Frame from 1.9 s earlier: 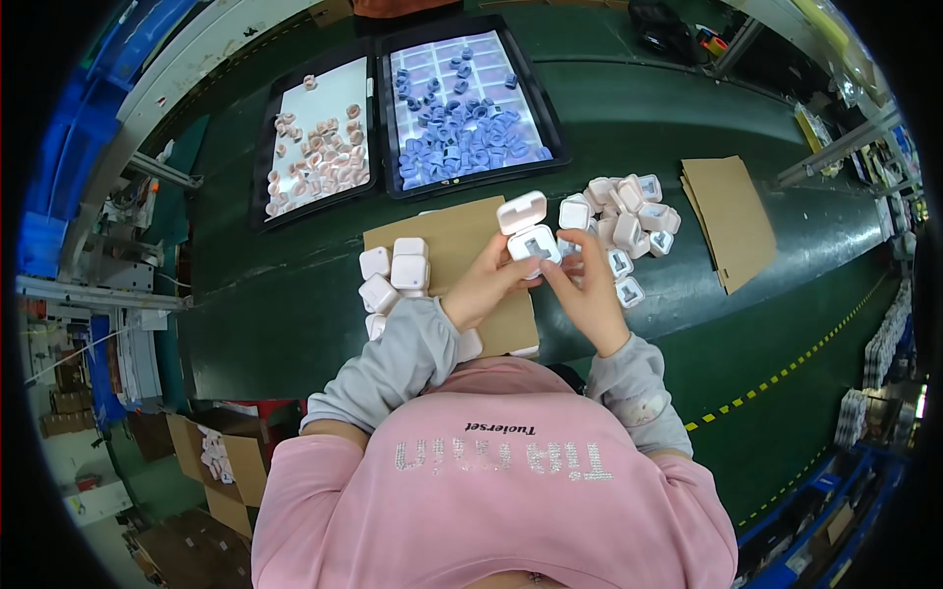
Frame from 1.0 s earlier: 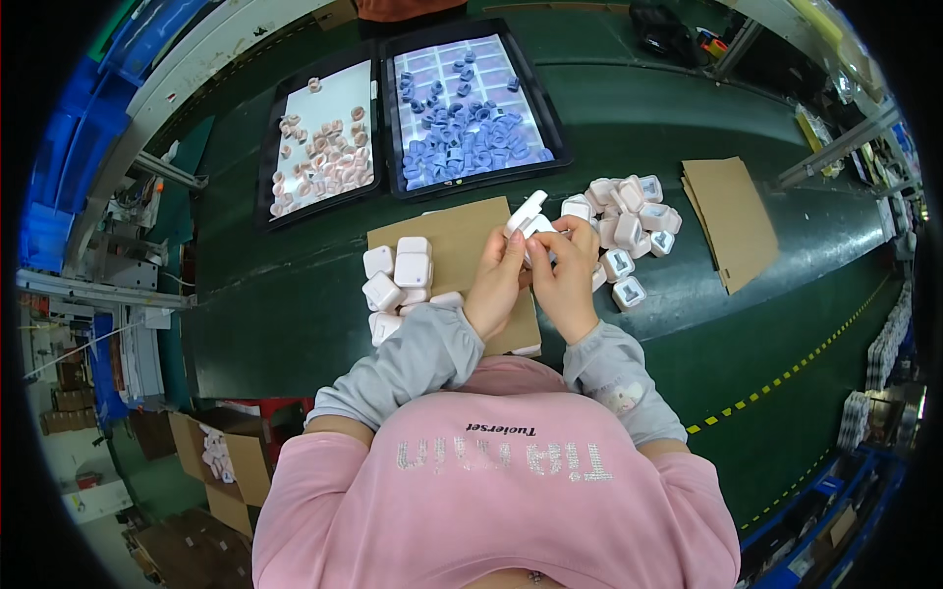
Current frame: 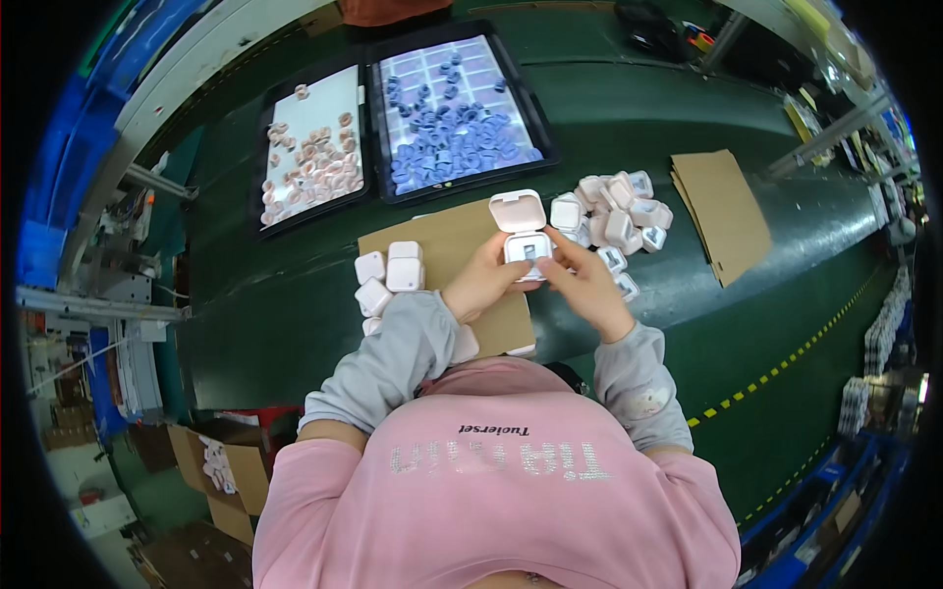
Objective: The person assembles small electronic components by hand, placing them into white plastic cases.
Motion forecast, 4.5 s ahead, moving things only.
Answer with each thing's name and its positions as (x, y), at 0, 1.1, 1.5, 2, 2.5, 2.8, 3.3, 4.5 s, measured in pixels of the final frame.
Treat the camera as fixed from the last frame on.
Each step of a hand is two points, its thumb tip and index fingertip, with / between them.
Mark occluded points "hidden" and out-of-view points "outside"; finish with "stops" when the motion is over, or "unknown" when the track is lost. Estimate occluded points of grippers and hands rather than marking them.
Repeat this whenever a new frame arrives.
white hinged plastic case: (523, 236) (658, 257) stops
white hinged plastic case: (404, 274) (516, 247) (525, 242) (535, 259) (552, 288) (616, 257) (646, 258) (649, 252)
white hinged plastic case: (405, 250) (405, 250) (405, 250) (405, 250) (405, 250) (405, 250) (410, 259) (536, 232)
small blue digital counter: hidden hidden hidden (540, 260) (551, 297) (505, 185) hidden hidden
left hand: (532, 263)/(532, 235) (504, 232)/(502, 242) (522, 268)/(531, 224) (532, 279)/(532, 252) (545, 316)/(541, 290) (509, 204)/(500, 191) (425, 245)/(411, 221) (536, 260)/(524, 201)
right hand: (542, 262)/(543, 236) (507, 273)/(518, 221) (525, 245)/(533, 223) (579, 236)/(541, 226) (561, 269)/(541, 258) (635, 266)/(629, 256) (640, 267)/(659, 250) (557, 249)/(545, 213)

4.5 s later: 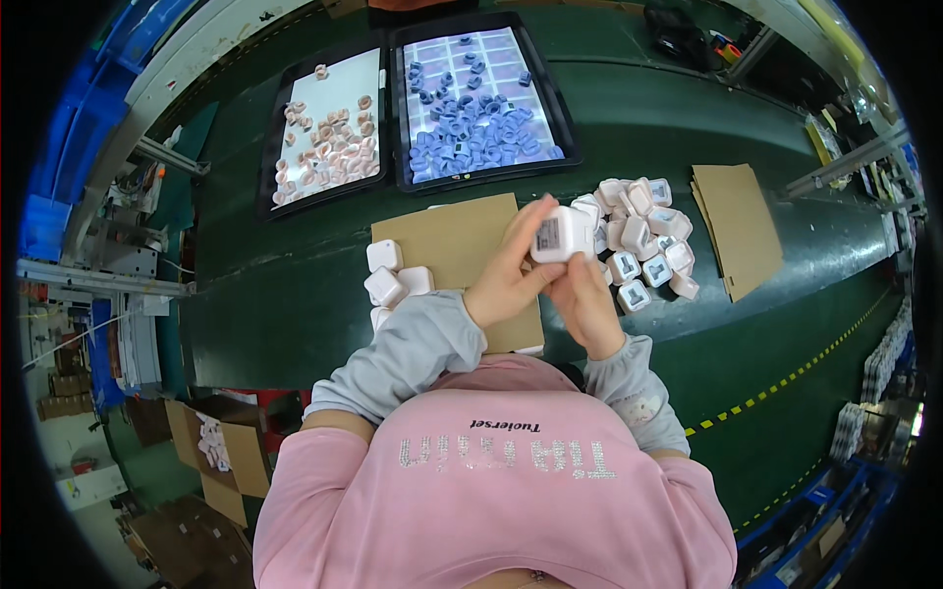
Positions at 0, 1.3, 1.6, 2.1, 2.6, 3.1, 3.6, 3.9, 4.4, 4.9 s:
white hinged plastic case: (561, 236) (556, 268) (575, 276) (581, 307) (578, 318) (671, 249) (670, 255) (663, 270) stops
white hinged plastic case: (453, 307) (453, 307) (453, 307) (453, 307) (453, 307) (453, 307) (462, 301) (555, 266) (550, 253) (556, 244)
small blue digital counter: hidden (555, 270) (562, 292) (582, 308) (580, 316) (457, 144) hidden hidden hidden hidden
left hand: (555, 262)/(549, 201) (519, 258)/(546, 235) (550, 296)/(555, 275) (567, 322)/(566, 307) (561, 333)/(562, 320) (481, 150)/(459, 132) (458, 325)/(473, 291) (534, 290)/(555, 244) (534, 231)/(542, 220) (555, 276)/(551, 217)
right hand: (578, 254)/(568, 214) (589, 278)/(568, 237) (568, 272)/(570, 244) (586, 281)/(569, 279) (584, 290)/(564, 287) (675, 265)/(675, 263) (649, 266)/(668, 246) (584, 246)/(545, 244) (540, 277)/(568, 217) (583, 242)/(557, 224)

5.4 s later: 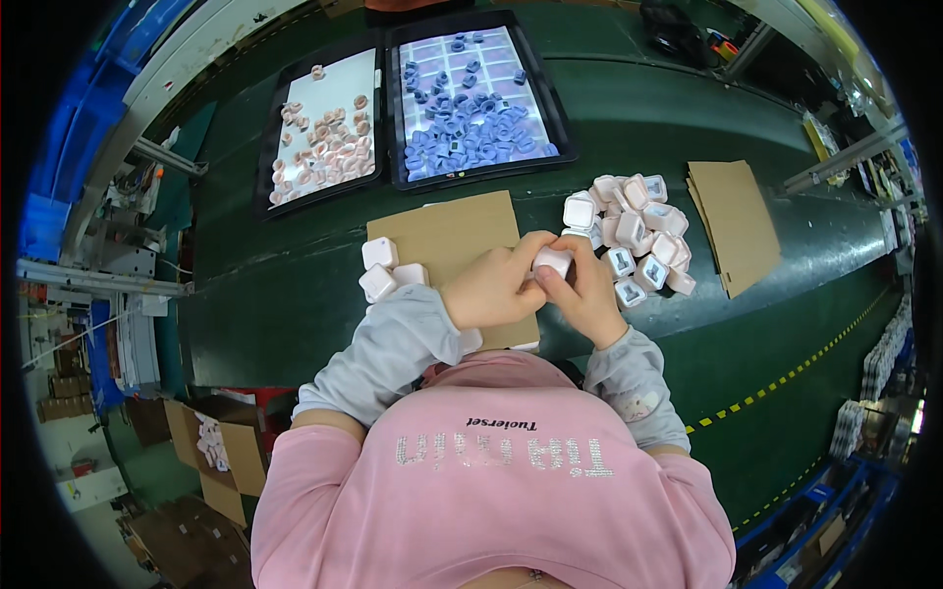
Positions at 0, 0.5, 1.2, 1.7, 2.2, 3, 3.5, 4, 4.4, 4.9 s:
white hinged plastic case: (553, 264) (555, 257) (569, 293) (653, 238) (656, 231) (669, 246) stops
white hinged plastic case: (410, 275) (410, 275) (410, 275) (414, 278) (417, 280) (532, 247) (548, 258) (549, 258) (551, 260) (554, 269)
small blue digital counter: hidden (555, 254) (572, 292) (444, 151) hidden hidden hidden hidden hidden hidden
left hand: (537, 285)/(548, 240) (543, 272)/(548, 246) (563, 310)/(547, 295) (465, 152)/(452, 149) (416, 294)/(427, 261) (520, 239)/(533, 217) (535, 287)/(555, 222) (533, 283)/(548, 233) (523, 268)/(541, 244) (539, 293)/(534, 272)
right hand: (545, 270)/(553, 246) (593, 239)/(561, 220) (577, 263)/(550, 266) (664, 248)/(664, 239) (625, 253)/(648, 232) (543, 260)/(546, 219) (559, 243)/(546, 232) (546, 252)/(543, 255) (583, 239)/(549, 255) (538, 278)/(543, 257)

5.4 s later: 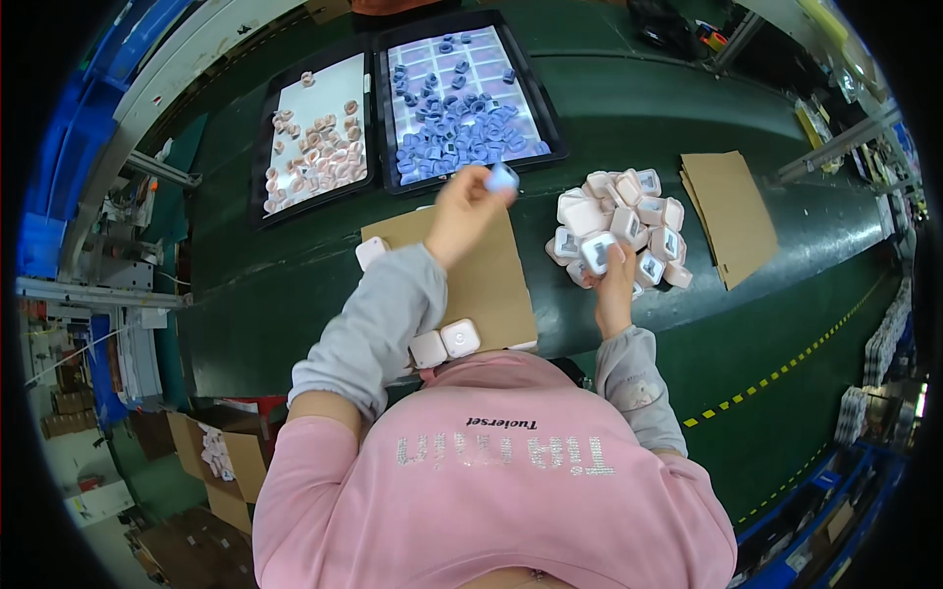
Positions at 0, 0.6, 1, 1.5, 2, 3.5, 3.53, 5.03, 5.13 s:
white hinged plastic case: (594, 239) (585, 229) (566, 236) (566, 236) hidden hidden hidden hidden hidden
white hinged plastic case: (460, 337) (467, 339) (523, 273) (508, 258) (475, 295) (585, 254) (587, 249) (604, 244) (604, 244)
white hinged plastic case: (371, 253) (371, 253) (371, 253) (371, 253) (371, 253) hidden hidden (510, 258) (509, 264)
small blue digital counter: (501, 180) hidden hidden hidden hidden (436, 154) (426, 150) hidden hidden
left hand: (507, 197)/(495, 180) (471, 357)/(494, 319) (518, 295)/(531, 238) (512, 281)/(507, 226) (512, 284)/(514, 244) (451, 167)/(435, 157) (441, 159)/(423, 146) (507, 283)/(519, 228) (502, 282)/(524, 236)
right hand: (608, 247)/(604, 240) (573, 263)/(584, 237) (540, 256)/(519, 239) (524, 264)/(525, 220) (519, 277)/(509, 236) (607, 257)/(607, 246) (611, 256)/(611, 244) (528, 267)/(526, 227) (519, 274)/(530, 232)

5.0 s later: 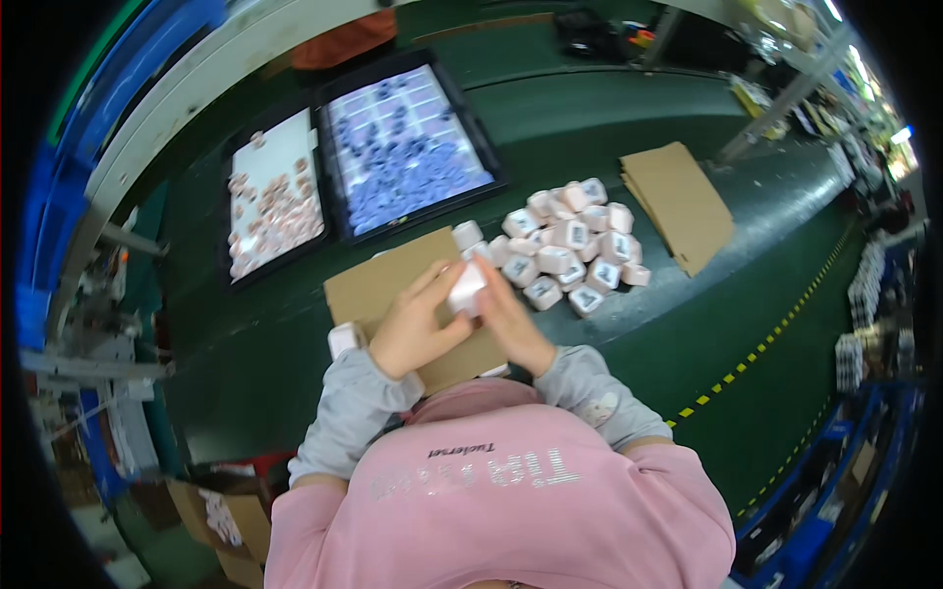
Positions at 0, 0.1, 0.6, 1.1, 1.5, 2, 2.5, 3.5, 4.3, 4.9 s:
white hinged plastic case: (467, 289) (470, 295) (465, 294) (478, 296) (493, 293) (504, 320) (510, 304) (550, 331) (555, 330) (561, 330)
small blue digital counter: hidden hidden hidden (477, 292) (487, 294) (507, 315) (513, 300) (484, 284) (497, 315) (497, 322)
left hand: (463, 312)/(467, 259) (459, 312)/(473, 266) (458, 318)/(464, 265) (434, 301)/(454, 270) (482, 310)/(471, 280) (497, 337)/(489, 328) (511, 318)/(500, 296) (488, 311)/(475, 301) (488, 338)/(504, 317) (491, 346)/(505, 326)
right hand: (481, 294)/(476, 257) (474, 302)/(480, 261) (468, 309)/(478, 261) (509, 271)/(473, 260) (505, 286)/(495, 261) (505, 298)/(490, 303) (524, 283)/(510, 279) (566, 327)/(568, 318) (506, 334)/(493, 284) (508, 342)/(494, 287)

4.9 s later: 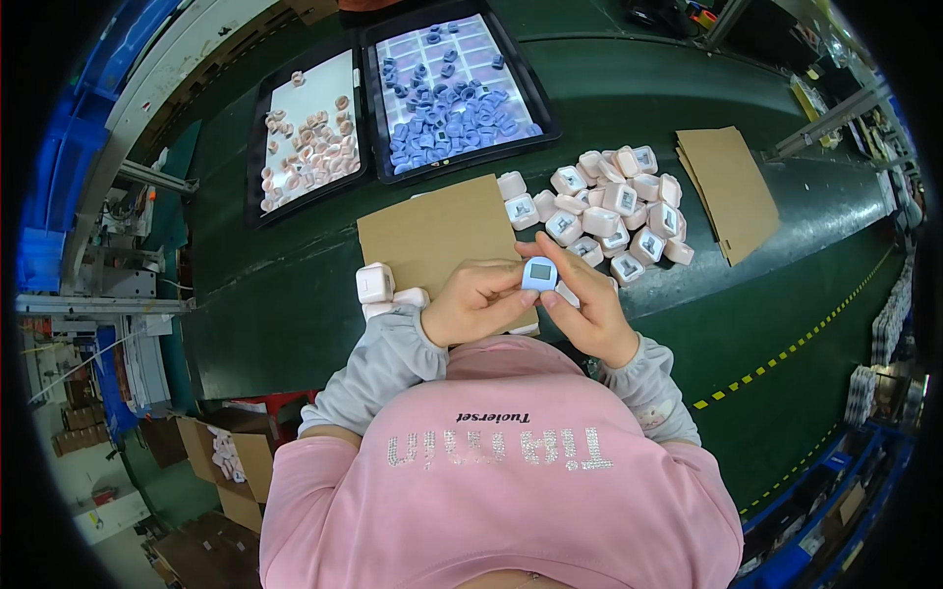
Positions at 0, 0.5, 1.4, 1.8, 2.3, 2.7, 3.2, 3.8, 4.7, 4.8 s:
small blue digital counter: (539, 274) (542, 276) (540, 274) (535, 272) (524, 253) (520, 250) (519, 244) stops
left hand: (529, 299)/(546, 279) (531, 300)/(549, 279) (530, 298)/(545, 287) (525, 295)/(539, 290) (512, 285)/(523, 262) (507, 256)/(518, 261) (503, 250)/(519, 258) (506, 264)/(509, 251) (511, 266)/(510, 259) (509, 262)/(512, 261)
right hand: (548, 296)/(541, 235) (549, 301)/(542, 237) (552, 292)/(532, 246) (544, 291)/(527, 243) (515, 277)/(518, 227) (515, 279)/(521, 243) (525, 271)/(526, 258) (522, 266)/(527, 261) (524, 261)/(524, 255) (520, 263)/(521, 252)

